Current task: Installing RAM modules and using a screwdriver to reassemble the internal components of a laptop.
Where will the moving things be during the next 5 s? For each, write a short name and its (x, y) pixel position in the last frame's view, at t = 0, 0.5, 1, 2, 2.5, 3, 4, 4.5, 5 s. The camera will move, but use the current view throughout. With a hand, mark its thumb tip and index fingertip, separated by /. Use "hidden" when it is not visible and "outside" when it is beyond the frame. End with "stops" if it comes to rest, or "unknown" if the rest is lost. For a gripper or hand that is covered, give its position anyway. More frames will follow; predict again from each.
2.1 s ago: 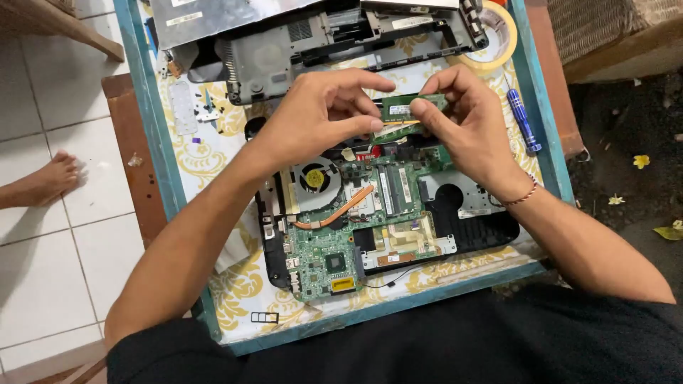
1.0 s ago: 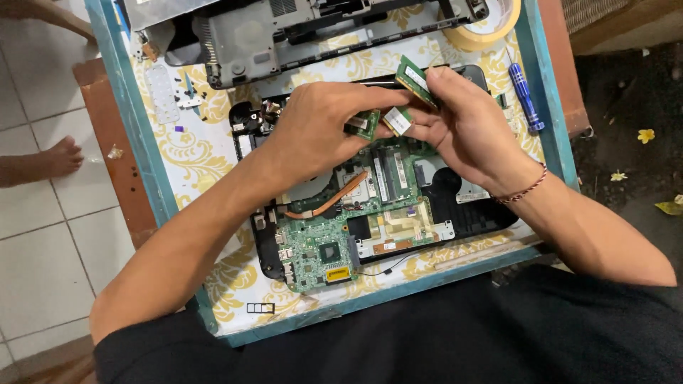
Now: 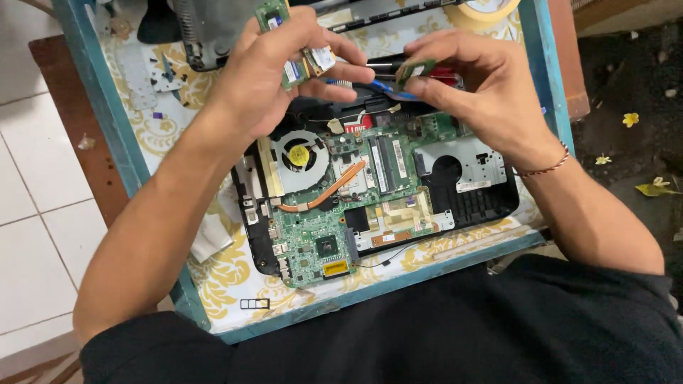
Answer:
green RAM module with white label: (414, 70) (382, 126) (388, 118) (386, 158) (388, 158) (388, 160) (387, 160) (387, 161) (398, 154)
green RAM module with blue and white labels: (281, 41) (334, 73) (336, 88) (346, 115) stops
left hand: (327, 24)/(329, 57) (345, 87)/(345, 89) (346, 100)/(344, 100) (359, 145)/(328, 122) (358, 144)/(329, 125) (367, 156)/(334, 123) (371, 156)/(334, 126) stops
right hand: (411, 88)/(409, 67) (395, 153)/(377, 124) (398, 161)/(393, 110) (392, 200)/(390, 127) (394, 203)/(390, 130) (389, 201)/(386, 130) (390, 196)/(387, 126) (394, 198)/(391, 126) (405, 194)/(407, 116)

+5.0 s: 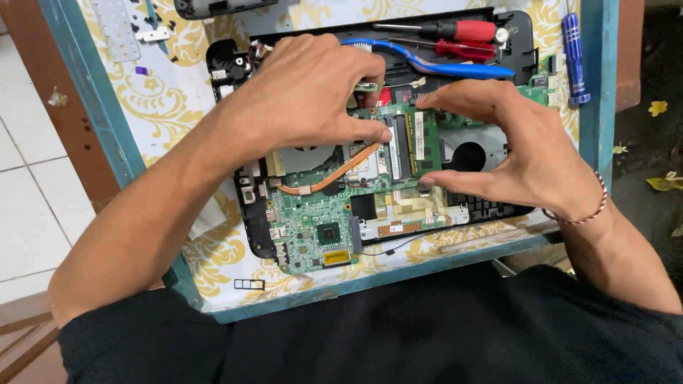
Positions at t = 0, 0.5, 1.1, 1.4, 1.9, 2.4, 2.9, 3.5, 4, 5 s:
green RAM module with white label: (425, 141) (420, 142) (414, 145) (412, 144) (413, 144) (412, 145) (416, 144) (417, 143) (422, 141) (424, 142)
right hand: (427, 186)/(442, 96) (425, 185)/(439, 94) (417, 187)/(434, 96) (416, 185)/(428, 102) (422, 202)/(426, 82) (425, 187)/(427, 93) (430, 190)/(442, 95) (427, 190)/(435, 127) (430, 190)/(434, 125) (427, 190)/(430, 144)

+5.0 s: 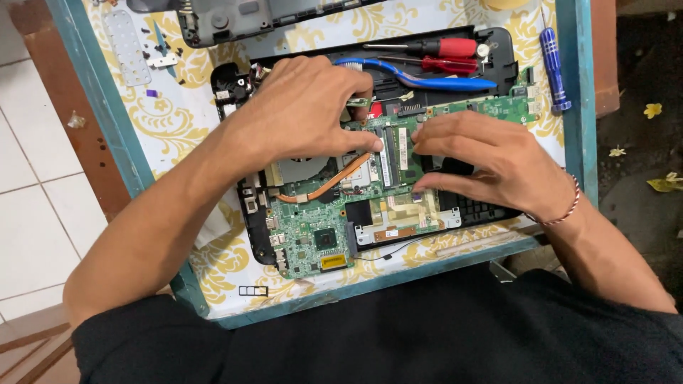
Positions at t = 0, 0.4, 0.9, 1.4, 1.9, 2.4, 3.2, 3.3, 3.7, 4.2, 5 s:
green RAM module with blue and white labels: (356, 102) (359, 101) (358, 101) (357, 99) (355, 78) (369, 74) (390, 88) (396, 94) (406, 100) (420, 114) (410, 111)
small wireless card with white label: hidden hidden hidden hidden hidden (380, 100) (463, 73) (477, 89) hidden hidden hidden
left hand: (382, 146)/(343, 116) (382, 146)/(343, 114) (381, 146)/(340, 121) (381, 145)/(338, 118) (401, 117)/(383, 100) (392, 52)/(422, 72) (411, 116)/(414, 130) (393, 116)/(440, 96) (408, 102)/(387, 105) (420, 125)/(415, 97) (422, 163)/(428, 46)
right hand: (416, 196)/(416, 154) (416, 194)/(415, 158) (414, 191)/(411, 156) (408, 204)/(409, 159) (441, 124)/(440, 109) (376, 129)/(408, 71) (461, 74)/(459, 44) (437, 82)/(442, 63) (417, 100)/(432, 107) (422, 123)/(433, 121) (419, 156)/(420, 78)

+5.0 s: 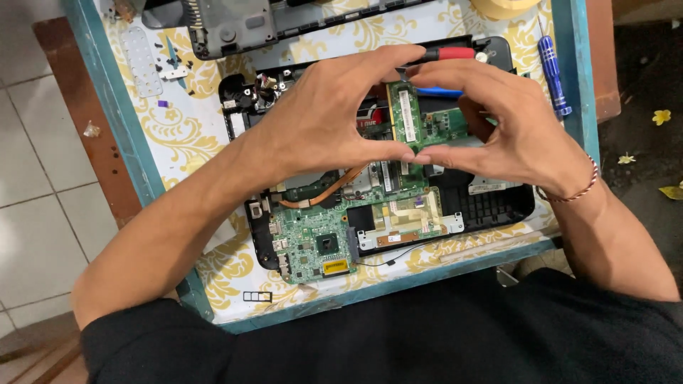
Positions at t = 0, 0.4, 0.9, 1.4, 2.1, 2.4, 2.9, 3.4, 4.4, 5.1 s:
green RAM module with blue and white labels: (407, 115) (407, 118) (404, 159) (401, 161) stops
left hand: (419, 166)/(422, 53) (417, 170)/(425, 55) (391, 143)/(391, 73) (381, 160)/(394, 74) (384, 155)/(392, 72) (383, 160)/(389, 73) (383, 157)/(392, 72) (384, 158)/(389, 74) stops
right hand: (417, 159)/(417, 84) (419, 154)/(422, 93) (417, 187)/(405, 124) (411, 194)/(397, 127) (407, 200)/(393, 119) (409, 196)/(394, 118) (405, 197)/(392, 116) (406, 202)/(391, 114) (408, 202)/(390, 117) (411, 197)/(394, 113)

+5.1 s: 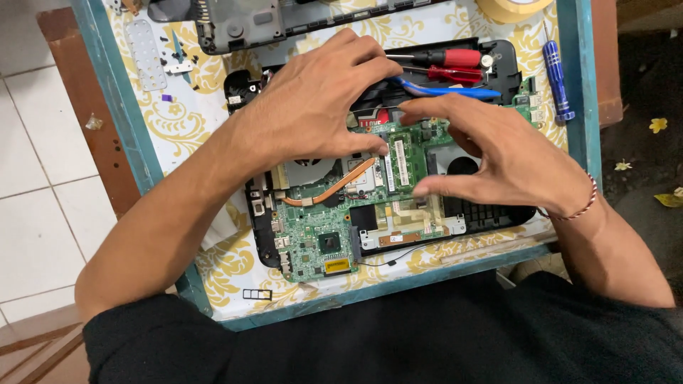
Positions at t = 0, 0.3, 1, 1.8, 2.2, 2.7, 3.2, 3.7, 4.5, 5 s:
small wireless card with white label: hidden hidden hidden (469, 97) (449, 123) (446, 123) (421, 104) (435, 112) (442, 104) (473, 124)
left hand: (387, 159)/(395, 76) (388, 157)/(396, 74) (389, 157)/(396, 73) (418, 104)/(419, 78) (447, 123)/(450, 97) (446, 135)/(436, 129) (423, 119)/(405, 124) (434, 117)/(424, 111) (439, 124)/(444, 88) (472, 138)/(468, 115)
right hand: (416, 197)/(401, 112) (411, 158)/(415, 125) (405, 163)/(409, 122) (476, 84)/(465, 10) (463, 94)/(432, 18) (469, 104)/(442, 21) (504, 50)/(478, 52) (439, 109)/(438, 114) (486, 54)/(464, 76) (511, 32)/(486, 52)

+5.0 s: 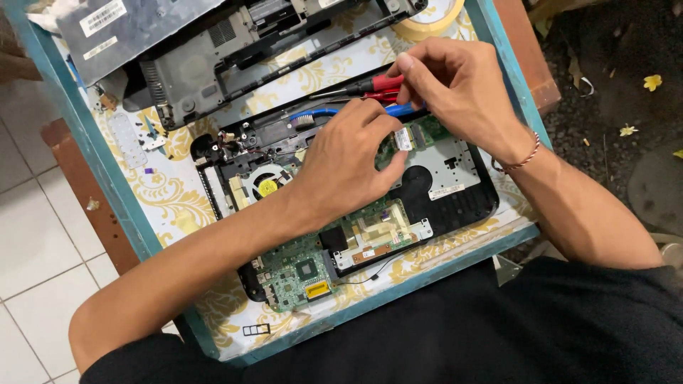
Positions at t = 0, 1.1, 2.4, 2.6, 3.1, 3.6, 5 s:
screwdriver with red and black handle: (362, 86) (362, 86) (362, 86) (362, 86) (362, 85) (363, 87) (389, 56)
left hand: (404, 151)/(396, 132) (411, 145)/(394, 138) (408, 161)/(402, 128) (405, 174)/(402, 141) (402, 189)/(400, 140) (286, 102)/(285, 113) (120, 131)/(131, 127)
right hand: (398, 62)/(390, 79) (396, 64)/(403, 87) (396, 70)/(404, 86) (395, 71)/(403, 85) (386, 82)/(389, 79) (385, 80)/(390, 66) (422, 38)/(405, 43)

